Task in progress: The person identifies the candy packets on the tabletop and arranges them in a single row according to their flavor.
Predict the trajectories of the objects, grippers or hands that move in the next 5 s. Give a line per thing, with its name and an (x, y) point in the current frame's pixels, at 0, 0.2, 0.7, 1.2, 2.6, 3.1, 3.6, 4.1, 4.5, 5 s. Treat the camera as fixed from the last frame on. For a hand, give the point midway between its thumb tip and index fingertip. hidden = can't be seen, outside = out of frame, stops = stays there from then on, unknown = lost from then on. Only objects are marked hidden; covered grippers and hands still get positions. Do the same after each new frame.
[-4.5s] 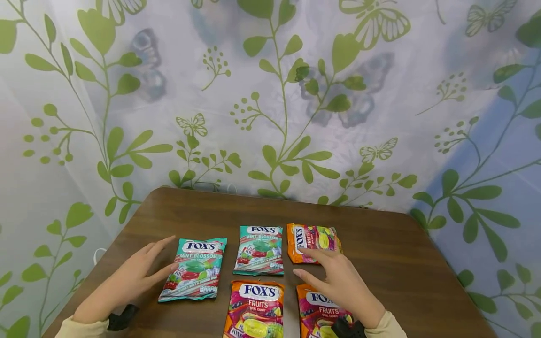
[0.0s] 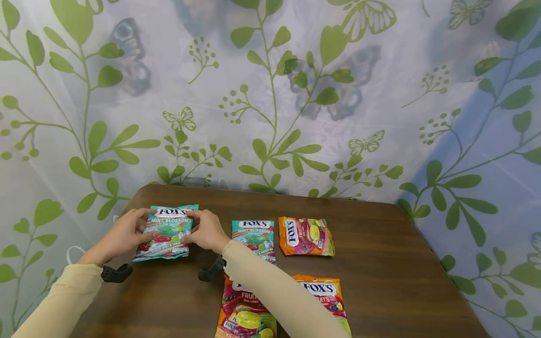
teal Fox's mint candy packet: (167, 232) (161, 227) (151, 217) stops
left hand: (160, 224) (154, 219) (144, 209) (142, 207) (144, 211) (163, 203) (186, 205) (212, 216) (225, 225) (236, 233)
right hand: (186, 227) (179, 222) (170, 216) (169, 216) (173, 217) (179, 210) (193, 217) (227, 220) (255, 225) (269, 228)

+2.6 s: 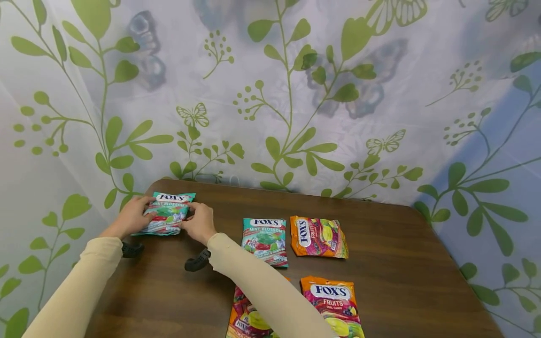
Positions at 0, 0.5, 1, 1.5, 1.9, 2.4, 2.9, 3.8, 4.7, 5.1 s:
left hand: (157, 207) (176, 200) (199, 203) (224, 215) (237, 224) (247, 233) (252, 235) (254, 240) stops
right hand: (186, 214) (192, 207) (205, 215) (239, 220) (267, 225) (281, 229) (283, 237) stops

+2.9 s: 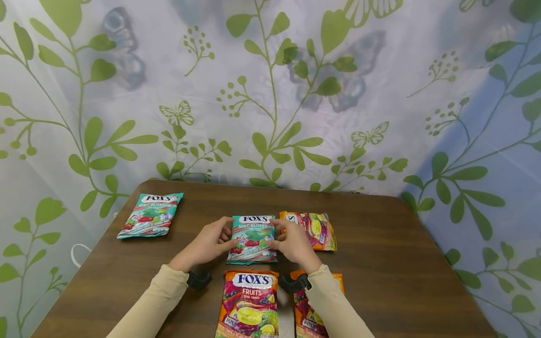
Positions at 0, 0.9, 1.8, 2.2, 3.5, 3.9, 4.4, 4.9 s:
teal Fox's mint candy packet: (253, 239) (252, 239) (252, 239) (251, 240) (228, 219) (219, 214) (208, 211) (201, 213)
left hand: (241, 232) (243, 237) (244, 237) (243, 237) (219, 215) (212, 209) (201, 206) (196, 208)
right hand: (272, 233) (269, 235) (269, 235) (269, 236) (245, 214) (236, 209) (224, 207) (219, 209)

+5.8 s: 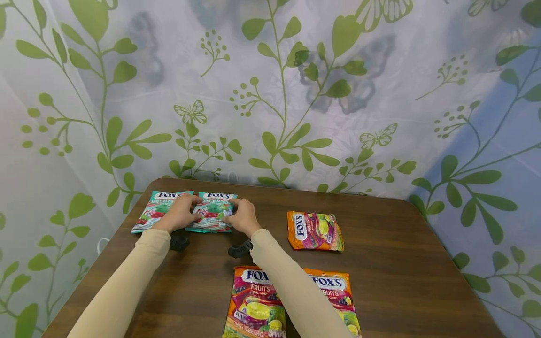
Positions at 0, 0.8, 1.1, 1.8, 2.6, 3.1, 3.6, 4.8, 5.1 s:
left hand: (206, 209) (207, 209) (217, 203) (257, 202) (289, 219) (297, 224) (301, 225) (305, 229) (305, 229)
right hand: (228, 210) (230, 213) (233, 215) (268, 211) (329, 214) (339, 221) (337, 227) stops

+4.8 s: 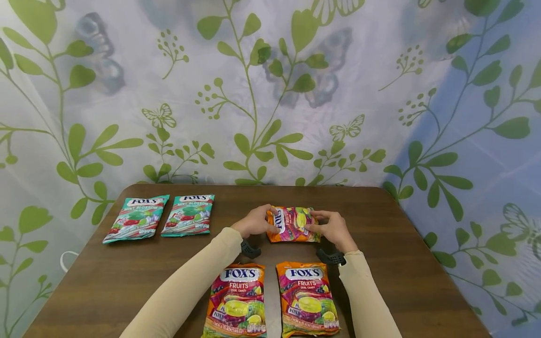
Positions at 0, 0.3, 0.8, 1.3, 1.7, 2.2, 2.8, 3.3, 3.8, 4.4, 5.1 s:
orange Fox's fruits candy packet: (292, 224) (292, 224) (290, 223) (285, 221) (273, 217) (257, 210) (244, 210) (238, 210) stops
left hand: (282, 223) (283, 223) (281, 221) (277, 218) (265, 212) (250, 203) (241, 197) (238, 196) (241, 198) stops
right hand: (313, 220) (313, 221) (311, 219) (306, 217) (295, 216) (277, 213) (260, 217) (248, 223) (243, 225) (240, 230) (242, 232)

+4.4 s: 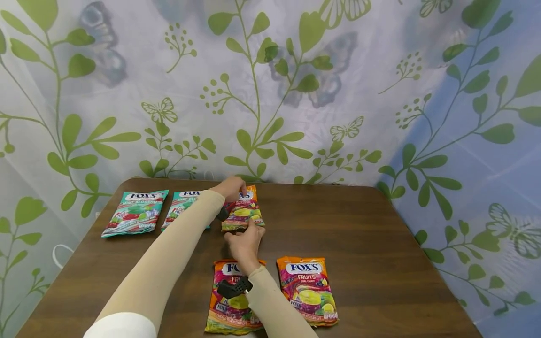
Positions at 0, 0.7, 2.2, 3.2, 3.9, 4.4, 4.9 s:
left hand: (243, 196) (243, 198) (239, 217) (221, 265) (226, 275) (228, 282) (228, 282)
right hand: (242, 226) (244, 228) (264, 252) (260, 280) stops

